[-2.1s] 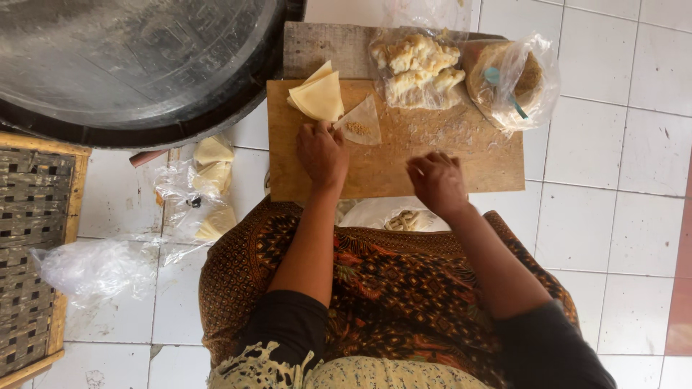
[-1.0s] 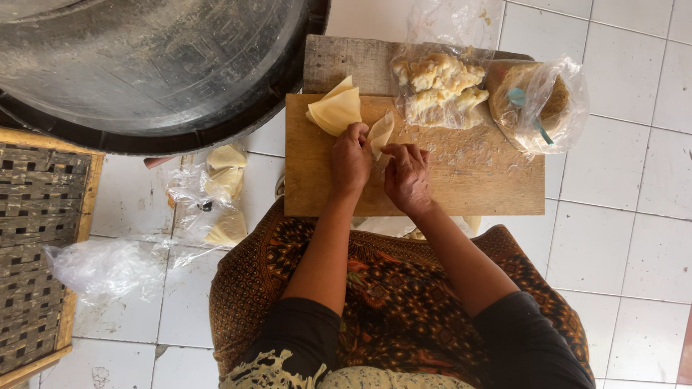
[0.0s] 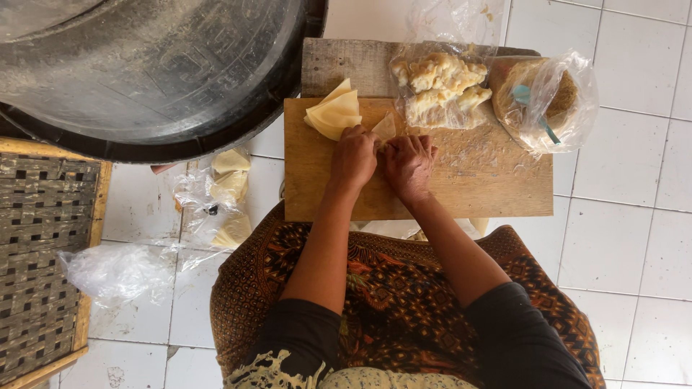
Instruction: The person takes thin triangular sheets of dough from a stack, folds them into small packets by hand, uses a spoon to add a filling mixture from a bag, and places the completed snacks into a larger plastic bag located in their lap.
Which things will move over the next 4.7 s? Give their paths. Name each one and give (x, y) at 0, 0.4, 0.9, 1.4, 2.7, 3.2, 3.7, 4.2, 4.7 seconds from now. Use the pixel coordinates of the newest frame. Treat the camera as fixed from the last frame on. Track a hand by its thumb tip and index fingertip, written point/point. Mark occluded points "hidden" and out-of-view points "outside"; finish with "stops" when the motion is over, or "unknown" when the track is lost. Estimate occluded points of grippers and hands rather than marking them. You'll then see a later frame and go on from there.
thin triangular dough wrapper with filling: (383, 133) (384, 133) (383, 144) (385, 144) hidden (374, 130) (389, 184) hidden hidden
large white plastic bag of rolled snacks: (398, 230) (398, 230) (398, 230) (398, 230) (398, 230) (398, 230) (398, 230) (398, 230) (394, 245)
left hand: (372, 144)/(377, 139) (369, 144)/(375, 137) (369, 160)/(369, 159) (373, 155)/(375, 152) (378, 166)/(373, 141) (362, 146)/(360, 122) (389, 188)/(390, 184) (400, 330)/(391, 324) (393, 351)/(378, 347)
right hand: (390, 146)/(394, 145) (388, 153)/(387, 143) (385, 159)/(389, 159) (391, 157)/(387, 162) (381, 168)/(389, 134) (377, 143)/(388, 117) (395, 190)/(389, 176) (435, 268)/(444, 247) (433, 260)/(435, 247)

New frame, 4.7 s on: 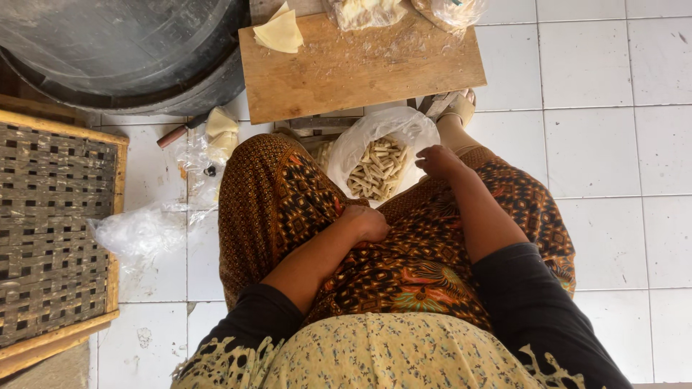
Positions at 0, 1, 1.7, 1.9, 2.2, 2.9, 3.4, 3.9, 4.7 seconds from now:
large white plastic bag of rolled snacks: (381, 158) (367, 148) (386, 143) (383, 143) (388, 144) (387, 150) stops
left hand: (383, 231)/(371, 235) (344, 156)/(337, 156) (337, 157)/(335, 159) (332, 156)/(329, 162) (330, 151)/(325, 154) (382, 221)/(378, 225) (380, 228)/(381, 228) (389, 228)/(385, 225) (385, 225)/(384, 218)
right hand: (418, 162)/(419, 154) (372, 173)/(377, 181) (449, 133)/(452, 130) (430, 138)/(457, 122) (474, 123)/(499, 119) (397, 201)/(395, 186) (389, 157)/(394, 160) (385, 169)/(388, 164) (387, 178)/(396, 171)

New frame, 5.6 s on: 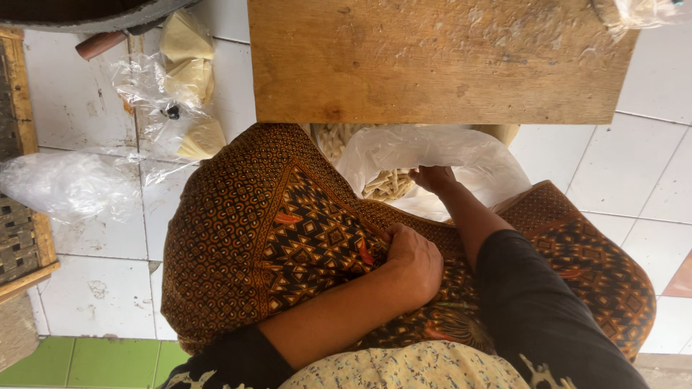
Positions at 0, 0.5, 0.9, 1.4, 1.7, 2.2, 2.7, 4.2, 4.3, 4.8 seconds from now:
thin triangular dough wrapper with filling: hidden (455, 189) (460, 158) (438, 84) (431, 82) (426, 87) (426, 85) (430, 88) (428, 88) (425, 71)
left hand: (423, 271)/(419, 250) (422, 170)/(411, 183) (453, 127)/(452, 122) (434, 83)/(425, 76) (430, 83)/(415, 79) (421, 87)/(411, 84) (415, 86)/(411, 81) (415, 83)/(410, 82) (414, 83)/(409, 87) (408, 73)/(407, 78)
right hand: (409, 174)/(416, 167) (467, 201)/(469, 190) (472, 171)/(476, 155) (580, 29)/(570, 1) outside outside (501, 34)/(458, 28) (480, 83)/(442, 74) (480, 88)/(456, 78) (445, 91)/(445, 40)

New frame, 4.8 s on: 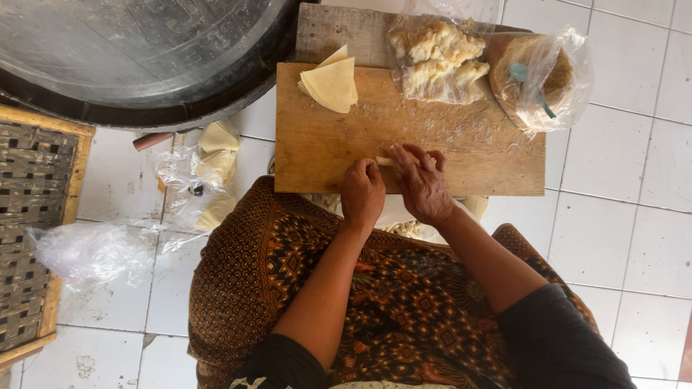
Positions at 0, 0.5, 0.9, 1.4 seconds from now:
left hand: (374, 163)/(374, 166) (366, 161)/(365, 164) (367, 162)/(362, 168) (349, 154)/(345, 156)
right hand: (399, 174)/(394, 146) (392, 157)/(397, 128) (442, 192)/(440, 175) (338, 99)/(336, 71)

